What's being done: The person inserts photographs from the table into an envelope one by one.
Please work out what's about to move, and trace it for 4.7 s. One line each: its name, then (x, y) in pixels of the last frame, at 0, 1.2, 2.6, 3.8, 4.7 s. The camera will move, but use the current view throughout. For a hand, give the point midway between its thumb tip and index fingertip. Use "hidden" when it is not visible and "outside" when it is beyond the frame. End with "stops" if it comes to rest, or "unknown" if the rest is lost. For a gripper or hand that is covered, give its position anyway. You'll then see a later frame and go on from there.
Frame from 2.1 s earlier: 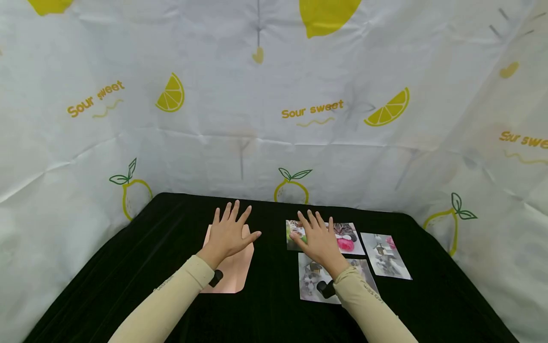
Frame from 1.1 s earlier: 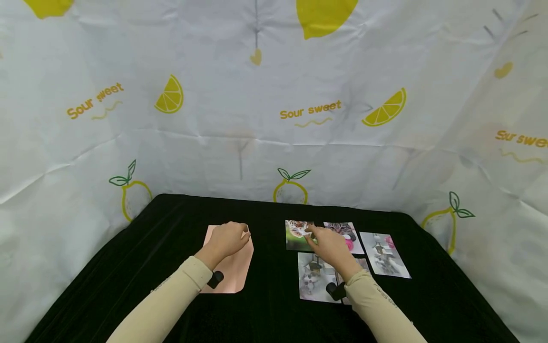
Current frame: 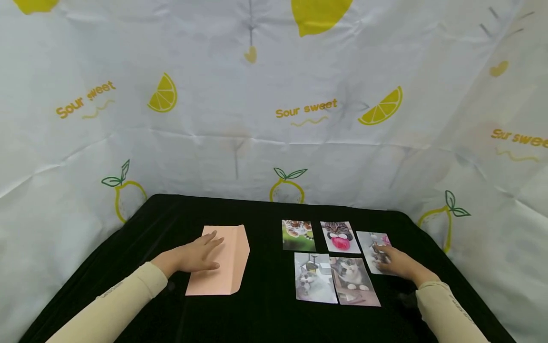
pink envelope: (219, 260) (221, 260) (246, 259) (259, 259) (257, 260)
left hand: (227, 253) (224, 275) (250, 274) (263, 274) (260, 259)

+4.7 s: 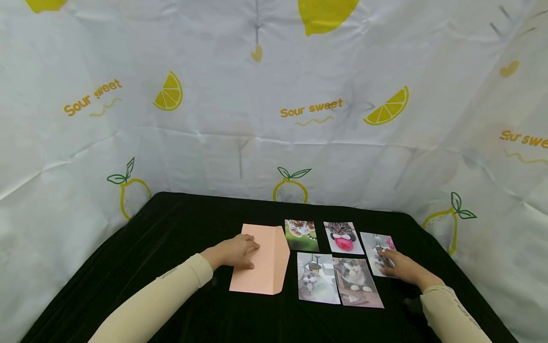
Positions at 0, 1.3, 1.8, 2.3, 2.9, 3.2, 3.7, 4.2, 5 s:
pale cat photo with pink corner: (380, 254) (383, 254) (382, 255) (386, 229) (314, 224) (297, 242) (292, 248) (292, 250) (287, 260)
right hand: (386, 263) (400, 253) (400, 252) (406, 223) (337, 222) (317, 238) (310, 244) (311, 247) (305, 256)

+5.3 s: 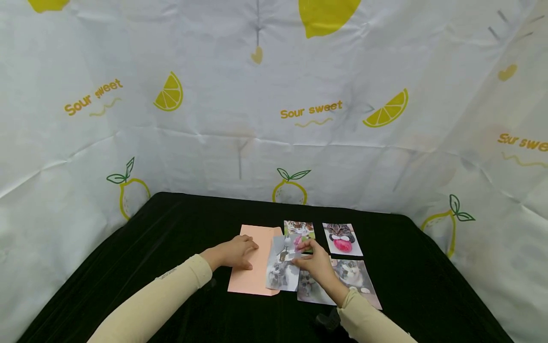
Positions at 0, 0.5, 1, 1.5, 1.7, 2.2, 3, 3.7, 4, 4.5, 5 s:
pale cat photo with pink corner: (284, 263) (282, 262) (281, 261) (276, 262) (275, 262) (276, 263) (274, 262) (270, 262) stops
right hand: (301, 257) (300, 257) (298, 256) (290, 255) (289, 255) (294, 252) (288, 256) (281, 256) (278, 257) (275, 259) (274, 260)

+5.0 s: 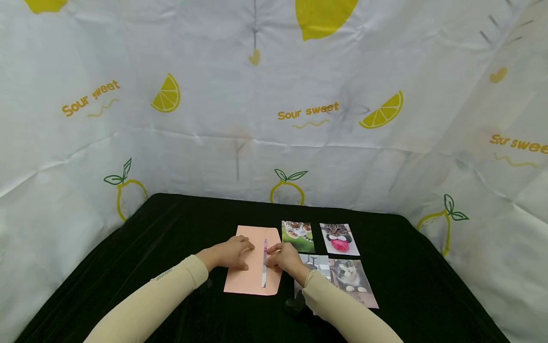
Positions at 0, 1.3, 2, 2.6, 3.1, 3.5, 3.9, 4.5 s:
right hand: (272, 260) (278, 249) (331, 235) (369, 255) (369, 267) (367, 270) (367, 269) (377, 257)

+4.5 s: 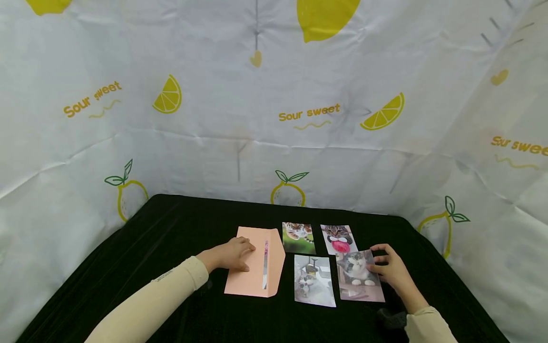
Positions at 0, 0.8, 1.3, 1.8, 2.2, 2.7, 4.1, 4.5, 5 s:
brownish photo of gray-and-white cat: (360, 276) (335, 243) (305, 240) (293, 246) (289, 247) (285, 252) (277, 263) stops
right hand: (378, 259) (359, 228) (329, 227) (315, 233) (308, 233) (306, 238) (291, 250) stops

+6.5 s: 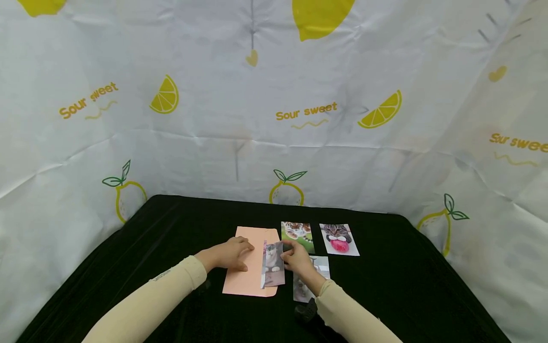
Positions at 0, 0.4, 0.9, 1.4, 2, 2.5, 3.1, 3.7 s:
right hand: (288, 250) (287, 250) (286, 250) (284, 250) (283, 251) (281, 251) (275, 253) (275, 254)

